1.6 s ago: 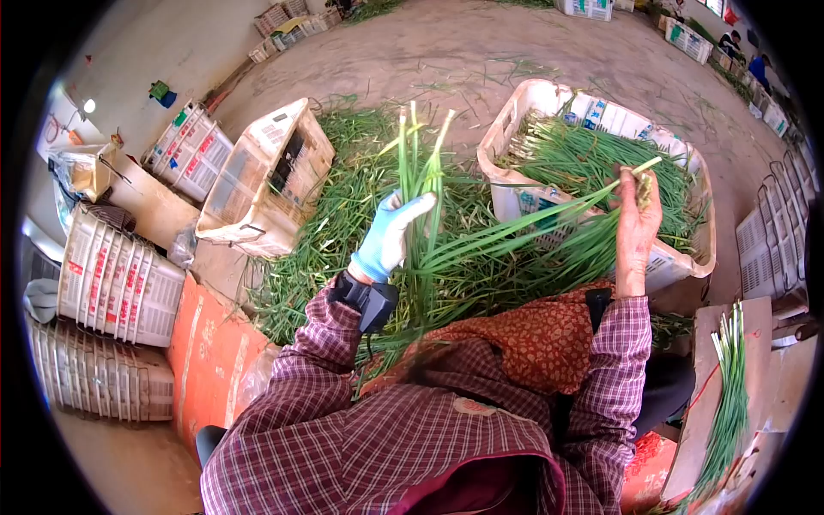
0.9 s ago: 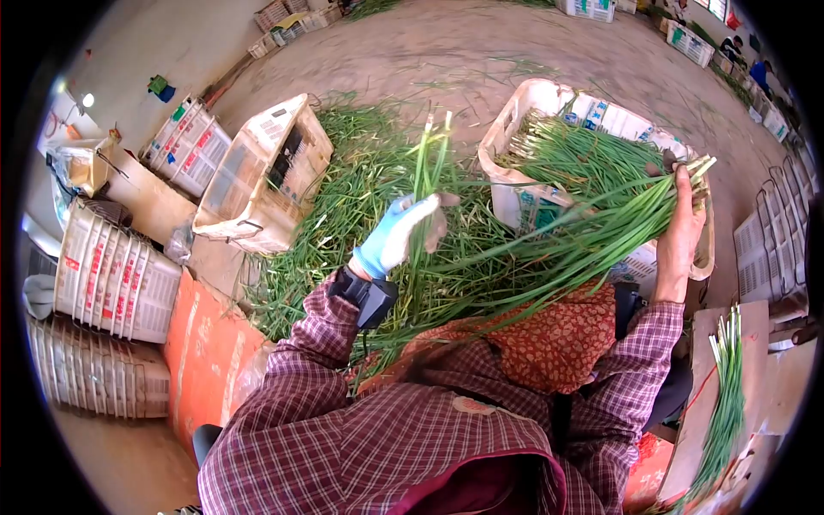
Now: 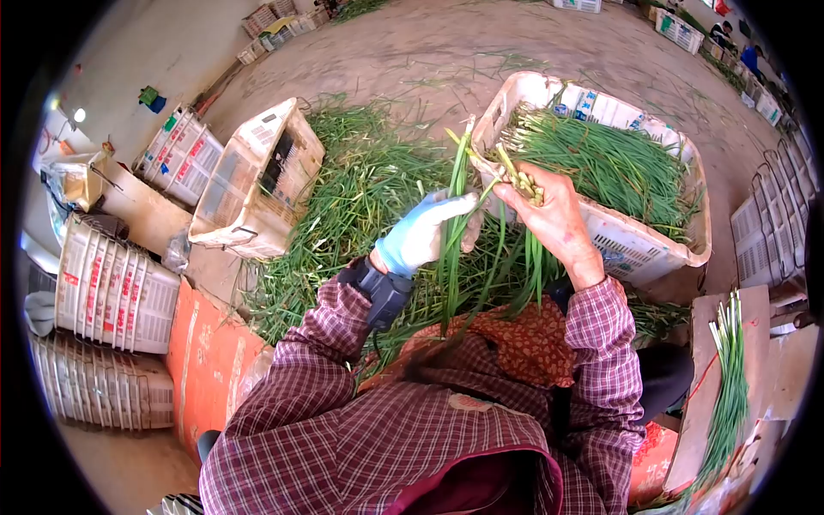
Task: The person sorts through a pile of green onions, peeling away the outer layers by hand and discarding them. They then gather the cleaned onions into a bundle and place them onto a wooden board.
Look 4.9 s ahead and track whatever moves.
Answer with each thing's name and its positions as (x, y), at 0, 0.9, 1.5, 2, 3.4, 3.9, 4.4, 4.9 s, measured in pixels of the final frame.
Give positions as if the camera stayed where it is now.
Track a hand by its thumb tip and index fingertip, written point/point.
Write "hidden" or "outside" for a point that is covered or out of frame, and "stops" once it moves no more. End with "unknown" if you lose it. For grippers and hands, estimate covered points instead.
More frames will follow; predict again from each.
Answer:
bundle of green onions: (532, 232) (555, 234) (555, 230) (535, 236) (533, 235) (549, 243) (547, 233) (598, 221)
few green onion stalks: (455, 212) (422, 205) (463, 197) (467, 187) hidden hidden hidden hidden
left hand: (471, 192)/(480, 208) (447, 190)/(446, 187) (486, 198)/(487, 199) (485, 195)/(479, 202) (494, 190)/(494, 187) (440, 172)/(438, 169) (518, 188)/(520, 177) (461, 239)/(462, 231)
right hand: (498, 185)/(508, 179) (533, 176)/(543, 170) (543, 158)/(544, 151) (505, 175)/(512, 167) (501, 181)/(503, 175) (525, 193)/(526, 186) (529, 170)/(528, 164) (635, 121)/(617, 121)

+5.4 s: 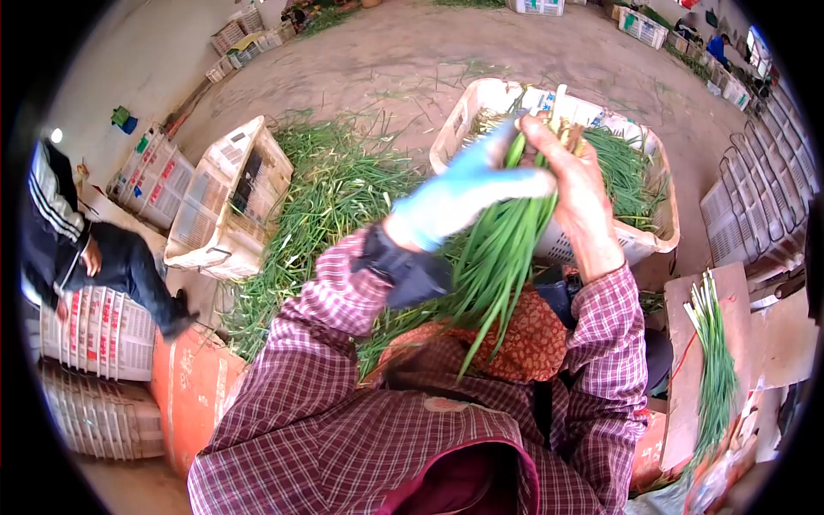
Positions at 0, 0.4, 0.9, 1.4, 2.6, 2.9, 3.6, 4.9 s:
bundle of green onions: (518, 219) (519, 243) (483, 231) (453, 269) (482, 162) (459, 206) (518, 174) (458, 240)
left hand: (555, 180)/(545, 117) (556, 231)/(556, 233) (521, 214)/(523, 213) (488, 243)/(501, 239) (299, 112)/(317, 108) (265, 97)/(331, 80) (264, 112)/(300, 101) (389, 188)/(453, 157)
right hand: (529, 120)/(522, 117) (545, 128)/(547, 132) (507, 172)/(516, 156) (523, 153)/(528, 166) (500, 192)/(505, 156) (475, 217)/(477, 182) (513, 200)/(507, 174) (463, 279)/(442, 274)

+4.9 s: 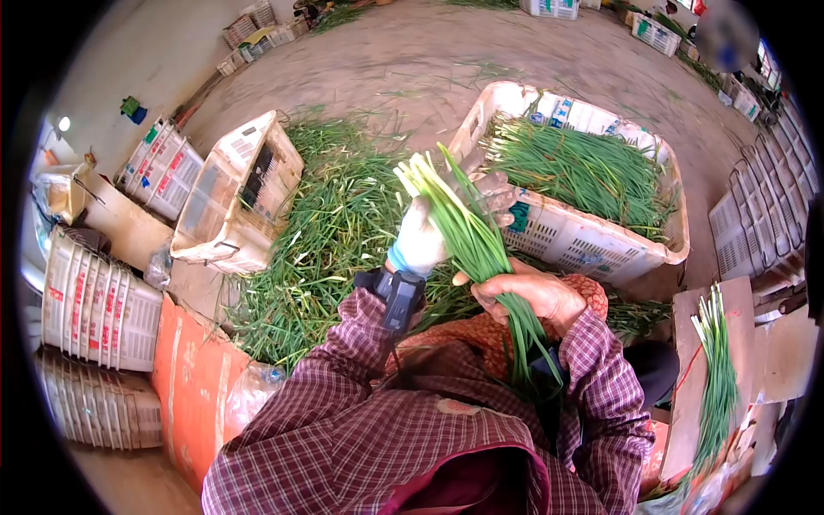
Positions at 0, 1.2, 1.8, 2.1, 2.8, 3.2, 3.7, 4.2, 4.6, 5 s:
bundle of green onions: (476, 247) (435, 118) (420, 112) (507, 137) (516, 157) (497, 172) (456, 191) (481, 187) (450, 181) (499, 192)
left hand: (411, 191)/(474, 162) outside (406, 12)/(416, 7) (498, 26)/(509, 16) (527, 82)/(557, 56) (528, 103)/(564, 78) (522, 138)/(522, 134) (520, 129)/(536, 130) (480, 96)/(499, 89) (548, 128)/(557, 126)
right hand: (481, 286)/(458, 279) (529, 156)/(527, 145) (533, 240)/(539, 215) (518, 129)/(544, 95) (529, 121)/(548, 111) (545, 124)/(553, 116) (599, 132)/(607, 126) (550, 118)/(546, 113) (600, 109)/(594, 107) (558, 102)/(568, 98)

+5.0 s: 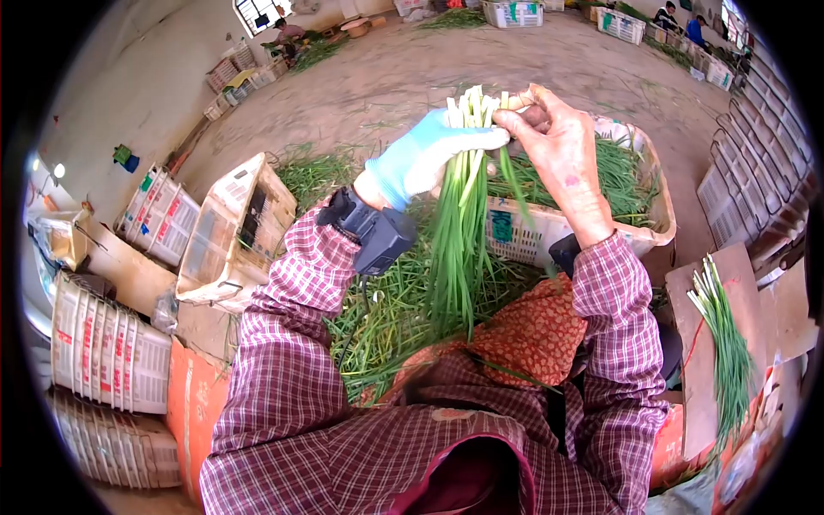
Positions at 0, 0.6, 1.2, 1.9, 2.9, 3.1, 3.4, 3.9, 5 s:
bundle of green onions: (463, 200) (508, 134) (782, 309) (729, 335) (719, 332) (719, 332) (718, 333) (718, 333) (713, 340)
left hand: (497, 133)/(509, 131) (494, 73)/(509, 63) (530, 73)/(539, 73) (726, 288)/(726, 286) (711, 260)/(710, 255) (697, 236)/(692, 234) (672, 245)/(673, 235) (709, 287)/(710, 282) (553, 232)/(553, 225)
right hand: (504, 109)/(514, 104) (466, 165)/(544, 86) (777, 290)/(785, 256) (725, 302)/(741, 283) (727, 304)/(740, 290) (727, 305)/(739, 291) (726, 305)/(738, 292) (725, 305)/(738, 292) (706, 333)/(728, 295)

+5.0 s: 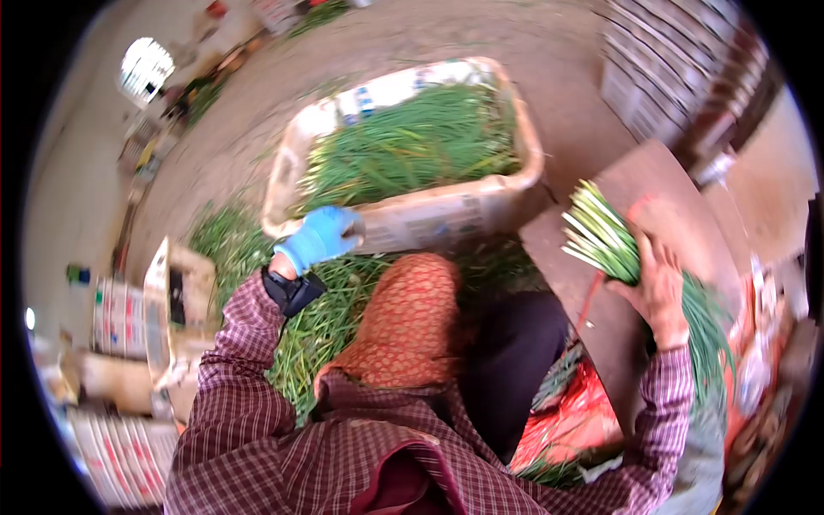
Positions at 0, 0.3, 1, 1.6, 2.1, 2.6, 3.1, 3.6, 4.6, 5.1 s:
bundle of green onions: (650, 270) (668, 263) (684, 281) stops
bunch of unpeeled green onions: hidden hidden (356, 135) (368, 139) (358, 130) (338, 163) (335, 108) (289, 190) (257, 255) (249, 262)
left hand: (360, 239)/(361, 231) (301, 311)/(304, 300) (310, 193)/(306, 194) (311, 196)/(306, 196) (318, 179)/(297, 169) (331, 161)/(328, 150) (379, 176)/(366, 138) (207, 232)/(205, 211) (259, 287)/(286, 270) (253, 296)/(276, 279)
right hand: (619, 283)/(639, 226) (652, 267)/(669, 212) (342, 153)/(350, 111) (363, 148)/(364, 123) (362, 134)/(370, 113) (353, 166)/(357, 116) (255, 75)/(271, 64) (255, 76)/(289, 54) (262, 204)/(287, 176) (354, 128)/(368, 119)

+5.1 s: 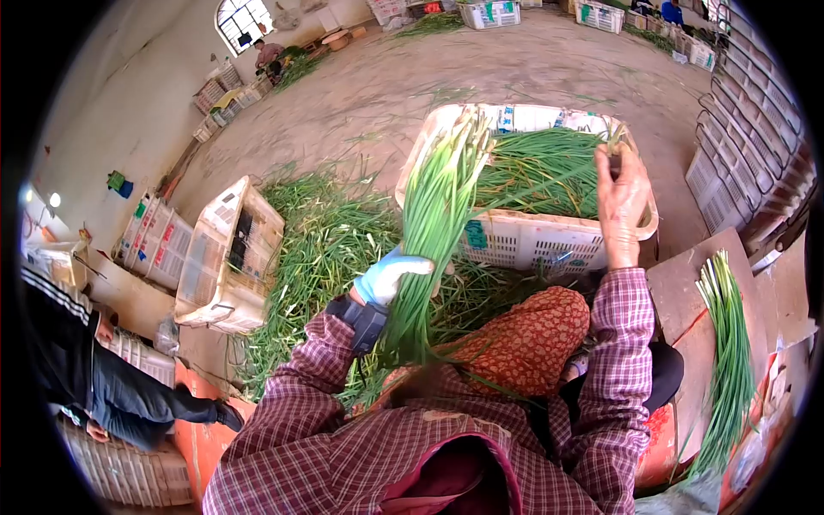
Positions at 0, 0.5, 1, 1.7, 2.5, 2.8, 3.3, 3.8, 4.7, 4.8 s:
bunch of unpeeled green onions: (431, 225) (445, 237) (446, 244) (396, 250) (424, 248) (408, 257) (439, 248) (438, 248) (416, 240) (408, 240)
few green onion stalks: hidden hidden hidden hidden hidden hidden (483, 236) (519, 234) (577, 222) (594, 231)
left hand: (430, 261)/(448, 254) (450, 274)/(462, 246) (445, 279)/(458, 239) (396, 271)/(410, 266) (428, 268)/(441, 271) (406, 277)/(418, 274) (440, 281)/(451, 253) (448, 275)/(456, 247) (424, 255)/(431, 253) (418, 257)/(425, 252)
right hand: (594, 149)/(603, 148) (475, 201)/(506, 177) (504, 203)/(510, 192) (604, 221)/(611, 212) (488, 206)/(490, 203) (578, 176)/(581, 176) (512, 186)/(507, 190) (485, 182)/(504, 188) (551, 194)/(553, 182) (560, 191)/(565, 181)

